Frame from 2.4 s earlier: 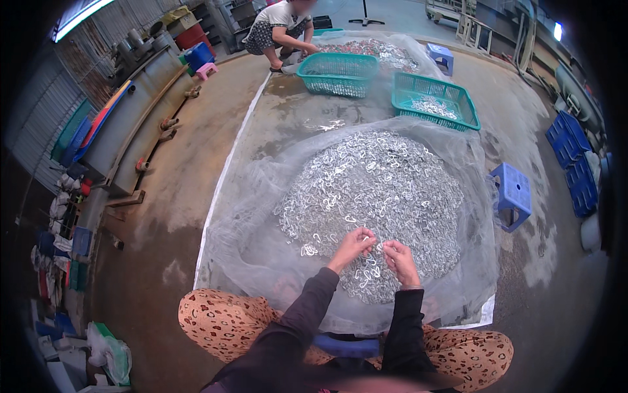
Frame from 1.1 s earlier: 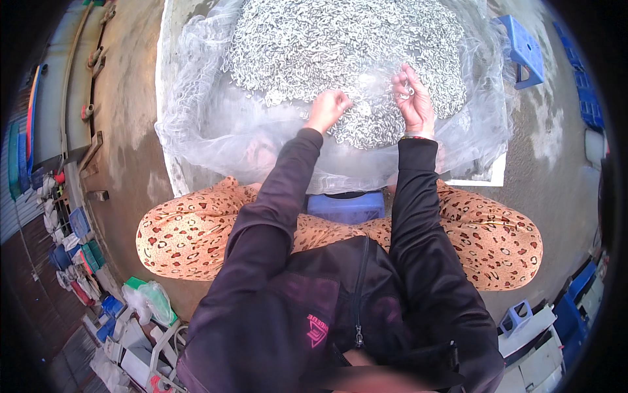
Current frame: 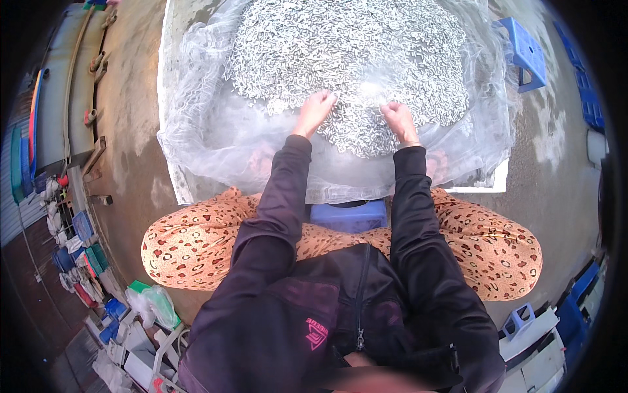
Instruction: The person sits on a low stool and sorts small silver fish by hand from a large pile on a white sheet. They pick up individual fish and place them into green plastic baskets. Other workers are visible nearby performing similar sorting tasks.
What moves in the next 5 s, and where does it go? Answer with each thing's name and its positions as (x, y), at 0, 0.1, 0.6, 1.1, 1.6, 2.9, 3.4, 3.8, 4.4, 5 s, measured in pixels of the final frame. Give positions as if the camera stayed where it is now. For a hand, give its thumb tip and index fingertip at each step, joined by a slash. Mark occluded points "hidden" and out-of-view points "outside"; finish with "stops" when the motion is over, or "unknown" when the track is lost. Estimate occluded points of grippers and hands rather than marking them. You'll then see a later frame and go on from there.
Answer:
bunch of small silver metal hooks: (389, 109) (392, 114) (413, 108) (390, 103) (386, 97) (396, 94) (381, 102) (387, 101) (394, 99) (380, 110)
bunch of small silver metal hooks: (327, 98) (327, 95) (340, 95) (335, 87) (373, 85) (331, 97) (337, 117) (333, 103) (343, 118) (342, 127)
left hand: (337, 97)/(336, 105) (328, 88)/(331, 92) (353, 105)/(347, 98) (349, 92)/(343, 95) (379, 92)/(376, 82) (339, 99)/(338, 100) (348, 117)/(340, 115) (339, 98)/(340, 106) (346, 108)/(339, 121) (354, 135)/(348, 129)
right hand: (381, 105)/(383, 112) (386, 105)/(381, 106) (417, 98)/(410, 88) (384, 98)/(386, 100) (393, 83)/(377, 76) (396, 95)/(398, 83) (372, 98)/(375, 100) (386, 97)/(383, 86) (387, 93)/(384, 91) (374, 110)/(378, 105)

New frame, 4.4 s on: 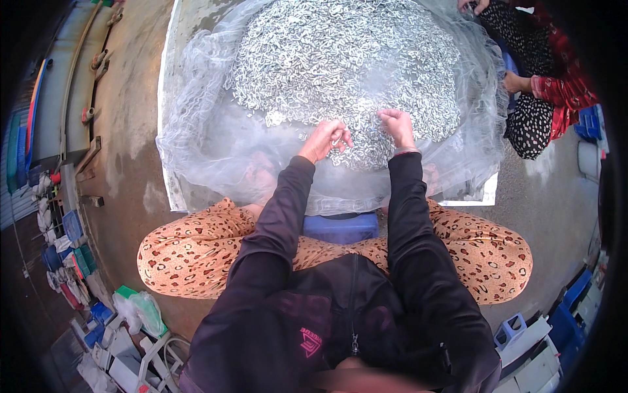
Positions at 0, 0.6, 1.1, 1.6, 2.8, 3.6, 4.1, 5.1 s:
bunch of small silver metal hooks: (388, 118) (374, 128) (403, 121) (379, 108) (376, 111) (369, 106) (386, 100) (392, 92)
bunch of small silver metal hooks: (339, 136) (336, 145) (343, 127) (353, 125) (360, 101) (333, 92) (335, 108) (352, 103)
left hand: (342, 126)/(335, 138) (348, 152)/(342, 147) (351, 115)/(348, 124) (363, 128)/(353, 128) (371, 111)/(364, 102) (350, 88)/(349, 82) (339, 90)/(344, 99) (352, 87)/(356, 92)
right hand: (381, 112)/(379, 110) (367, 129)/(372, 124) (405, 106)/(402, 111) (374, 105)/(379, 104) (377, 103)/(373, 98) (369, 93)/(361, 90) (383, 87)/(383, 82) (387, 82)/(386, 76)

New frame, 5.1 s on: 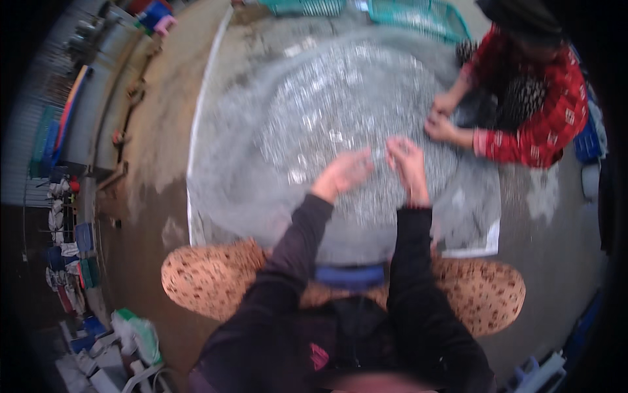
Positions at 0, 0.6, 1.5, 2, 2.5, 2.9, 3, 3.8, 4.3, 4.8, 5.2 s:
bunch of small silver metal hooks: (394, 153) (392, 154) (394, 153) (401, 155) (402, 146) (400, 152) (400, 151) (390, 157) (397, 154) (388, 153) (406, 164)
bunch of small silver metal hooks: (361, 164) (362, 171) (364, 164) (369, 165) (366, 168) (373, 172) (371, 170) (361, 168) (353, 164) (359, 171) (331, 158)
left hand: (361, 150)/(365, 155) (361, 160)/(365, 163) (360, 152)/(364, 156) (366, 151)/(369, 155) (380, 164)/(374, 157) (384, 166)/(381, 167) (381, 165)/(377, 165) (366, 168)/(362, 170) (368, 161)/(360, 162) (371, 164)/(363, 166) (328, 151)/(323, 157)
right hand: (390, 145)/(389, 140) (379, 149)/(378, 148) (381, 145)/(379, 143) (392, 144)/(391, 141) (394, 139)/(394, 134) (390, 142)/(390, 135) (390, 144)/(390, 136) (383, 152)/(384, 143) (387, 145)/(392, 134) (377, 147)/(382, 137) (405, 146)/(398, 140)

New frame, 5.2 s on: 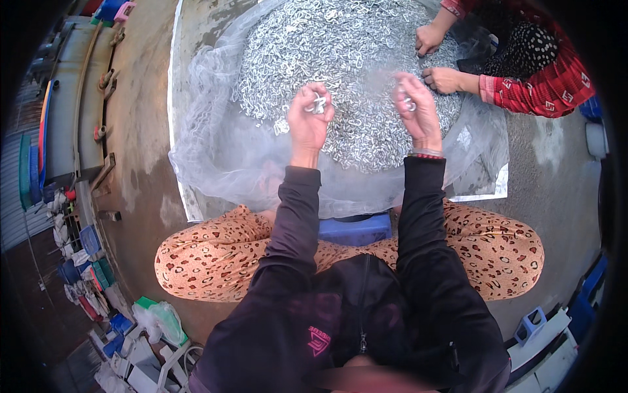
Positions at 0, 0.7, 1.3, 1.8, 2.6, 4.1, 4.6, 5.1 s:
bunch of small silver metal hooks: (408, 103) (356, 130) (359, 136) (367, 123) (379, 106) (347, 115) (342, 108) (363, 98)
bunch of small silver metal hooks: (318, 103) (308, 111) (318, 135) (316, 128) (329, 110) (319, 103) (319, 108) (331, 109)
left hand: (312, 95)/(308, 103) (310, 103)/(312, 111) (326, 137)/(321, 132) (318, 110)/(318, 118) (336, 115)/(338, 106) (328, 105)/(323, 100) (326, 106)/(323, 103) (337, 108)/(330, 106)
right hand: (406, 82)/(396, 76) (352, 131)/(352, 127) (352, 137)/(355, 125) (355, 114)/(357, 123) (371, 98)/(372, 94) (344, 103)/(340, 107) (341, 100)/(338, 101) (352, 86)/(351, 89)

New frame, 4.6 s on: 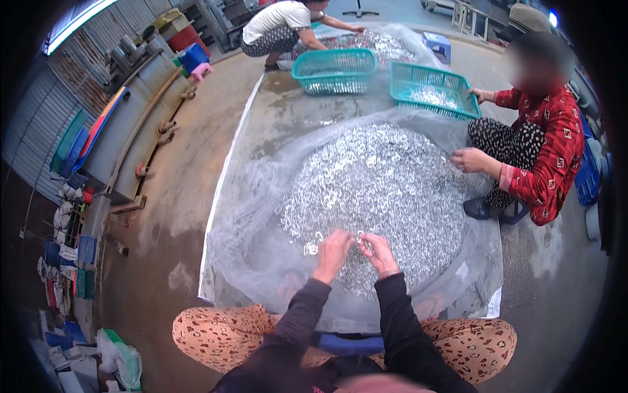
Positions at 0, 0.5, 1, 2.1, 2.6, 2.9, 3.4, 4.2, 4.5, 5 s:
bunch of small silver metal hooks: (364, 244) (382, 238) (380, 228) (383, 234) (382, 232) (383, 232) (377, 234) (397, 248) (502, 252) hidden
bunch of small silver metal hooks: (346, 241) (356, 244) (352, 237) (355, 240) (353, 234) (355, 235) (360, 238) (398, 246) (502, 252) hidden
left hand: (352, 240)/(351, 237) (361, 244)/(356, 241) (361, 238)/(356, 238) (366, 240)/(359, 241) (360, 236)/(354, 236) (363, 238)/(357, 236) (365, 240)/(360, 239) (406, 253)/(405, 240) (357, 233)/(352, 227) (334, 258)/(331, 256)
right hand: (364, 237)/(362, 237) (375, 227)/(374, 230) (378, 223)/(372, 220) (383, 228)/(376, 226) (380, 228)/(374, 225) (384, 227)/(378, 224) (378, 227)/(371, 225) (403, 241)/(396, 235) (511, 256)/(509, 244) (416, 231)/(415, 224)

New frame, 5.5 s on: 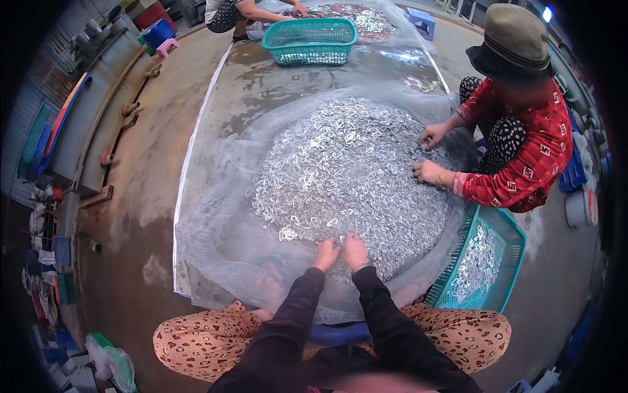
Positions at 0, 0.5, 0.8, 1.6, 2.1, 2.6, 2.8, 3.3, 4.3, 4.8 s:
few small silver metal hooks: hidden hidden hidden (363, 236) (390, 234) (399, 231) (391, 231) (392, 235) (408, 239) (392, 226)
few small silver metal hooks: hidden (335, 237) (331, 234) (330, 239) (333, 232) (353, 240) (346, 235) (341, 240) (343, 244) (329, 236)
left hand: (343, 247)/(336, 239) (346, 237)/(344, 235) (334, 238)/(338, 227) (335, 236)/(334, 233) (340, 238)/(334, 231) (358, 230)/(360, 229) (349, 230)/(351, 225) (349, 234)/(348, 231) (349, 248)/(348, 244) (333, 236)/(337, 230)
right hand: (343, 248)/(347, 236) (364, 241)/(362, 235) (374, 231)/(368, 215) (368, 224)/(359, 223) (394, 221)/(389, 215) (409, 218)/(400, 211) (402, 220)/(394, 209) (402, 225)/(394, 214) (413, 220)/(410, 223) (391, 206)/(384, 208)

